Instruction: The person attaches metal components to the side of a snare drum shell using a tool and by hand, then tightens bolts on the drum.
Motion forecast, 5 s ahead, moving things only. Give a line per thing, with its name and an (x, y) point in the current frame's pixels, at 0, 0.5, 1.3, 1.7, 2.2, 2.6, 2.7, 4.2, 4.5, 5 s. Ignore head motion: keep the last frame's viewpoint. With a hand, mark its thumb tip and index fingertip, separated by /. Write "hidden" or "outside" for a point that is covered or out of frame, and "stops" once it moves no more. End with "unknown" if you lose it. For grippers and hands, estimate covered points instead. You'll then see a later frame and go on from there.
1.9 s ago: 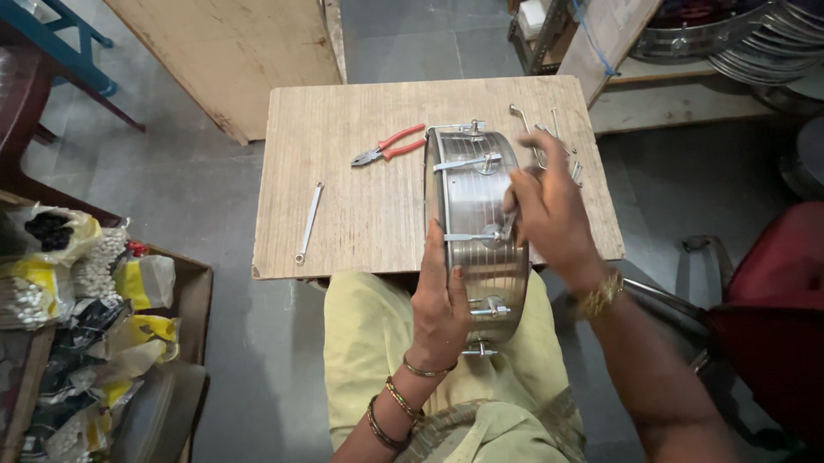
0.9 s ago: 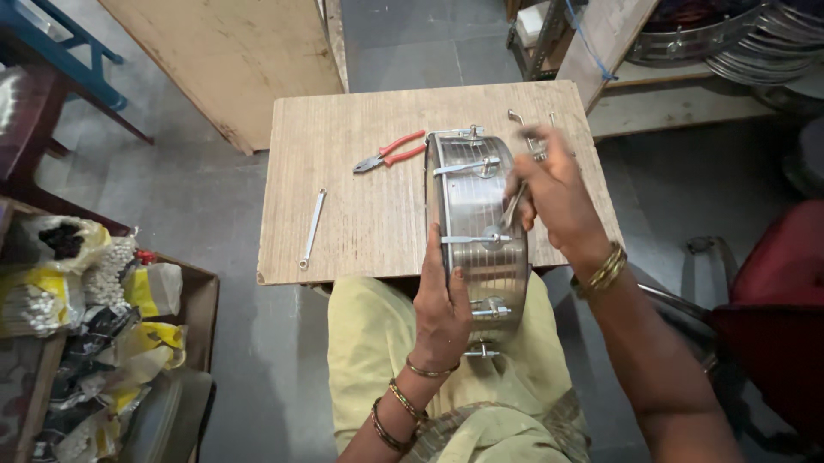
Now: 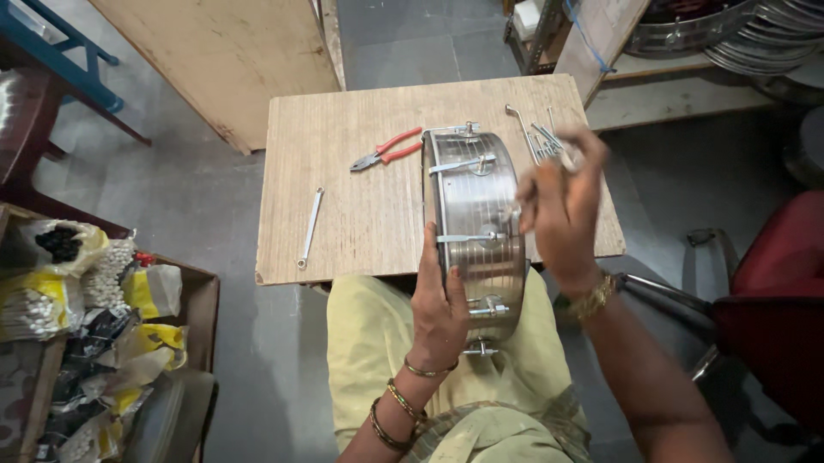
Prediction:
steel snare drum: (474, 238) (475, 241) (477, 240) (474, 237) (473, 242) (467, 250) (464, 248) (468, 254) (466, 248) (470, 246)
open-ended steel spanner: (538, 189) (520, 214) (520, 217) (552, 210) (513, 202) (545, 227) (535, 236) (526, 186) (538, 223) (500, 197)
right hand: (535, 173)/(545, 146) (523, 183)/(530, 157) (517, 190)/(519, 159) (540, 209)/(557, 180) (504, 177)/(503, 140) (536, 212)/(558, 193) (524, 221)/(545, 205) (522, 163)/(524, 128) (530, 208)/(548, 183) (492, 164)/(484, 134)

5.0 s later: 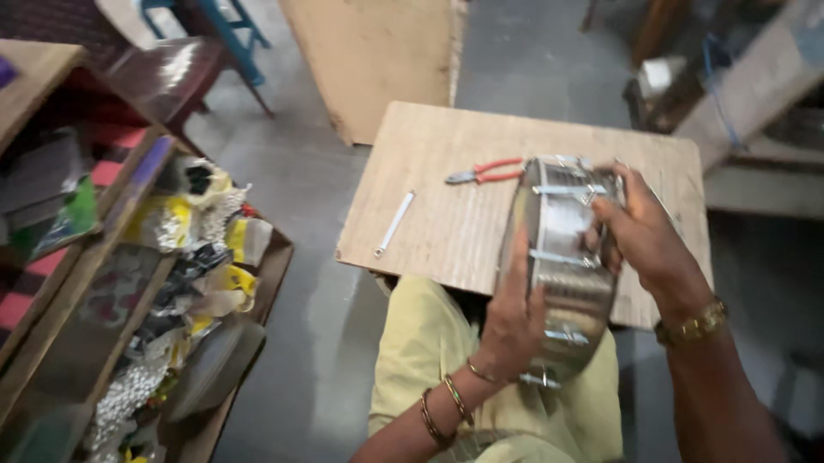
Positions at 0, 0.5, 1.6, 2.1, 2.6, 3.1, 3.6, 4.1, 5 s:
steel snare drum: (563, 268) (567, 257) (567, 257) (561, 259) (560, 255) (562, 260) (559, 246) (563, 243) (589, 288)
open-ended steel spanner: (603, 231) (625, 245) (606, 232) (634, 257) (612, 219) (623, 257) (657, 270) (641, 279) (667, 258)
left hand: (540, 282)/(520, 231) (537, 282)/(520, 234) (542, 284)/(525, 234) (536, 282)/(520, 232) (536, 279)/(518, 228) (537, 279)/(517, 228) (536, 286)/(518, 235) (542, 279)/(522, 230) (569, 249)/(532, 198)
right hand: (603, 197)/(602, 168) (617, 237)/(648, 203) (608, 209)/(623, 165) (628, 250)/(660, 228) (613, 196)/(629, 160) (620, 244)/(650, 216) (651, 255)/(684, 239) (643, 261)/(668, 251) (661, 243)/(691, 209)

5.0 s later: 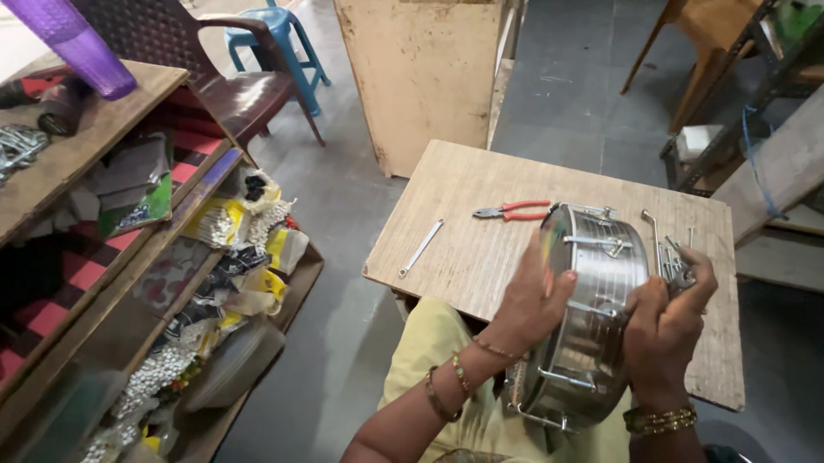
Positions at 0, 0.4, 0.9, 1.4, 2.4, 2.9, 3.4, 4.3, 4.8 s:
steel snare drum: (586, 315) (584, 313) (576, 309) (543, 322) (517, 298) (532, 286) (577, 283) stops
open-ended steel spanner: (659, 293) (665, 313) (707, 352) hidden hidden hidden (702, 336) (649, 351) (661, 308)
left hand: (569, 277)/(540, 230) (589, 259)/(566, 219) (577, 261)/(547, 225) (518, 272)/(513, 256) (462, 297)/(462, 276) (485, 286)/(476, 256) (552, 297)/(545, 251) (559, 312)/(555, 264) (560, 312)/(558, 265)
right hand: (654, 279)/(681, 250) (650, 304)/(682, 279) (733, 332)/(753, 319) (600, 356)/(593, 350) (587, 301)/(569, 298) (600, 310)/(597, 305) (723, 321)/(742, 308) (658, 369)/(679, 381) (661, 297)/(681, 282)

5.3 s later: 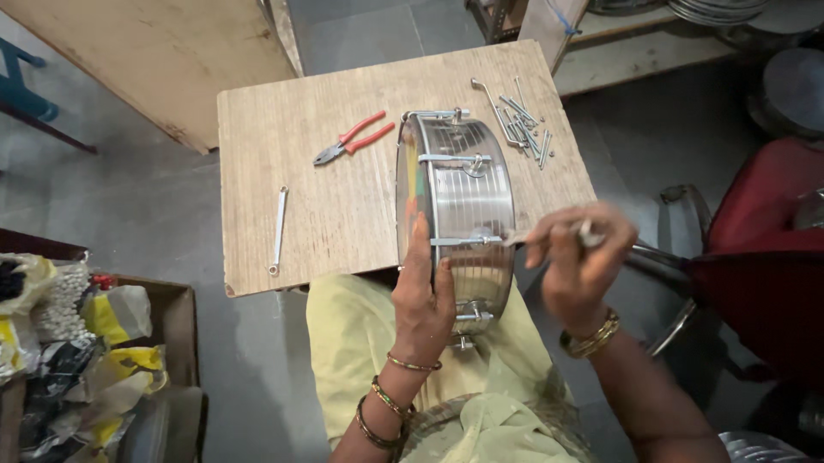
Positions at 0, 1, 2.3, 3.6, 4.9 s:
open-ended steel spanner: (551, 235) (531, 233) (535, 251) (539, 200) (512, 207)
right hand: (560, 224)/(580, 207) (521, 222)/(532, 203) (531, 234)/(549, 217) (533, 191)/(549, 155) (522, 183)/(531, 152)

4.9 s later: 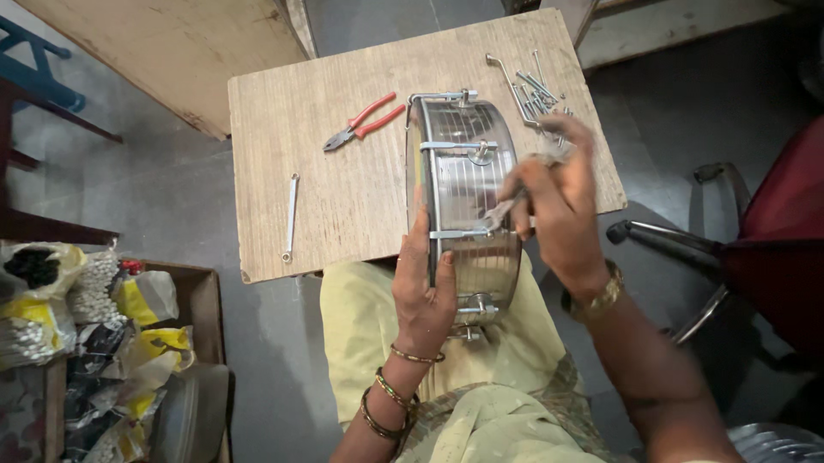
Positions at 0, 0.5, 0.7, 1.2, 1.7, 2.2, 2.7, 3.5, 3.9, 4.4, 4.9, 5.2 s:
open-ended steel spanner: (521, 190) (523, 199) (506, 198) (504, 188) (503, 193) (560, 208) (545, 254) (542, 236) (518, 190) (534, 256) (527, 187) (544, 255)
left hand: (446, 253)/(422, 209) (447, 254)/(424, 210) (445, 257)/(423, 215) (488, 312)/(487, 302) (484, 309)/(476, 287) (452, 241)/(430, 194) (452, 239)/(429, 192) (451, 242)/(430, 196) (450, 248)/(428, 200) (448, 247)/(426, 200) (450, 250)/(428, 202) (450, 251)/(429, 206)
right hand: (533, 164)/(543, 130) (522, 176)/(534, 136) (503, 157)/(505, 123) (498, 154)/(502, 117) (498, 155)/(499, 121) (552, 191)/(580, 170) (556, 275)/(578, 275) (537, 229)/(553, 217) (526, 160)/(527, 129) (535, 243)/(555, 240) (533, 170)/(539, 137) (537, 246)/(560, 234)

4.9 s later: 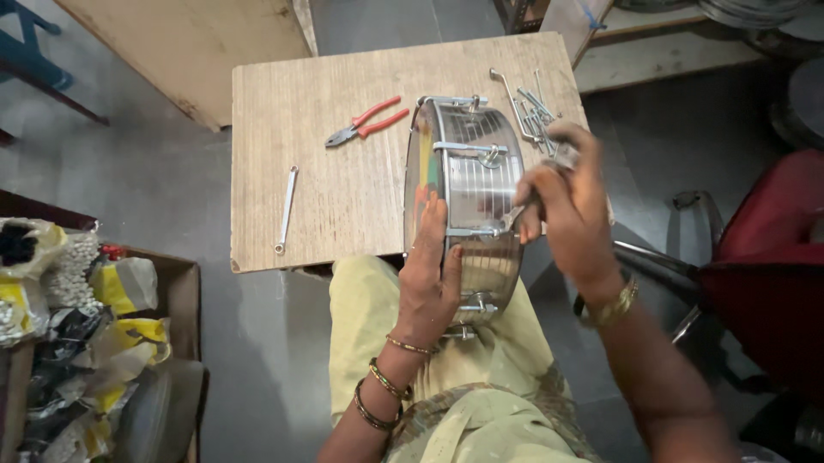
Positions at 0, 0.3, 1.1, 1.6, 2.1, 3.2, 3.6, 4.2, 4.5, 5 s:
open-ended steel spanner: (536, 189) (551, 255) (557, 244) (532, 194) (546, 253) (556, 238) (523, 187) (547, 220) (522, 188) (551, 246)
right hand: (543, 173)/(550, 141) (544, 246)/(569, 234) (559, 240)/(580, 227) (532, 169)/(532, 139) (548, 248)/(570, 244) (553, 224)/(580, 200) (528, 158)/(529, 124) (541, 206)/(563, 174) (518, 161)/(517, 126) (547, 232)/(572, 214)

